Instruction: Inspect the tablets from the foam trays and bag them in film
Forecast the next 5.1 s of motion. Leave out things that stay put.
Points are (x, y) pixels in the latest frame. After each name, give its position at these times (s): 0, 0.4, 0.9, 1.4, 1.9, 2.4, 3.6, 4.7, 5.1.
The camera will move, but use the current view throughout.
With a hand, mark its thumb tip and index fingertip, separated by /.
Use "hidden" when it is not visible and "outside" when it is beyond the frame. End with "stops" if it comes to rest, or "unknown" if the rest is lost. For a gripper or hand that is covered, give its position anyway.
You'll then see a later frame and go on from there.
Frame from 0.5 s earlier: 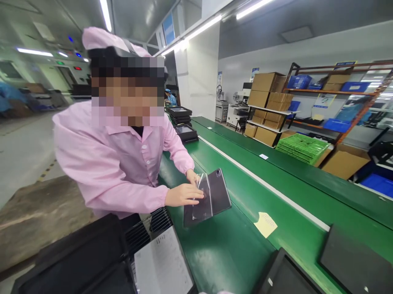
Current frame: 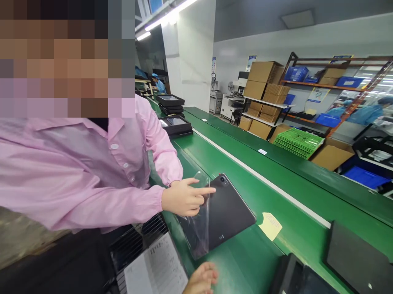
dark gray tablet with clear film: (218, 214) (214, 215) (225, 215) (228, 221) (228, 233) (228, 237) (248, 248) outside outside
left hand: (197, 188)/(198, 188) (200, 207)/(201, 216) (192, 210)/(196, 209) unknown

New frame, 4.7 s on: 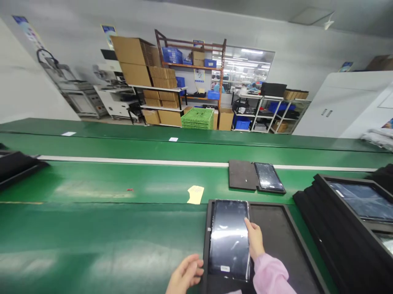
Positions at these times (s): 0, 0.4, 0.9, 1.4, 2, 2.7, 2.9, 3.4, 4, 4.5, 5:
dark gray tablet with clear film: (230, 239) (235, 244) (247, 246) (246, 248) (247, 247) (242, 240) (241, 239) (241, 240) (241, 240) (241, 245) (243, 234)
second dark gray tablet: (231, 212) (232, 215) (246, 255) (246, 260) (250, 249) (244, 244) (243, 244) (243, 245) (243, 245) (243, 249) (244, 236)
left hand: (195, 263)/(198, 259) (218, 218)/(216, 219) (236, 264)/(233, 245) (235, 266)/(231, 244) (240, 209)/(237, 199) (238, 205)/(237, 198) (238, 205)/(237, 198) (238, 205)/(237, 198) (239, 210)/(237, 198) (239, 213)/(235, 197) (236, 226)/(234, 212)
right hand: (246, 216)/(247, 223) (257, 243)/(254, 238) (261, 249)/(261, 241) (259, 247)/(255, 237) (247, 242)/(246, 230) (241, 203)/(237, 198) (241, 203)/(237, 198) (240, 203)/(237, 199) (240, 209)/(238, 197) (240, 213)/(239, 197) (251, 224)/(249, 211)

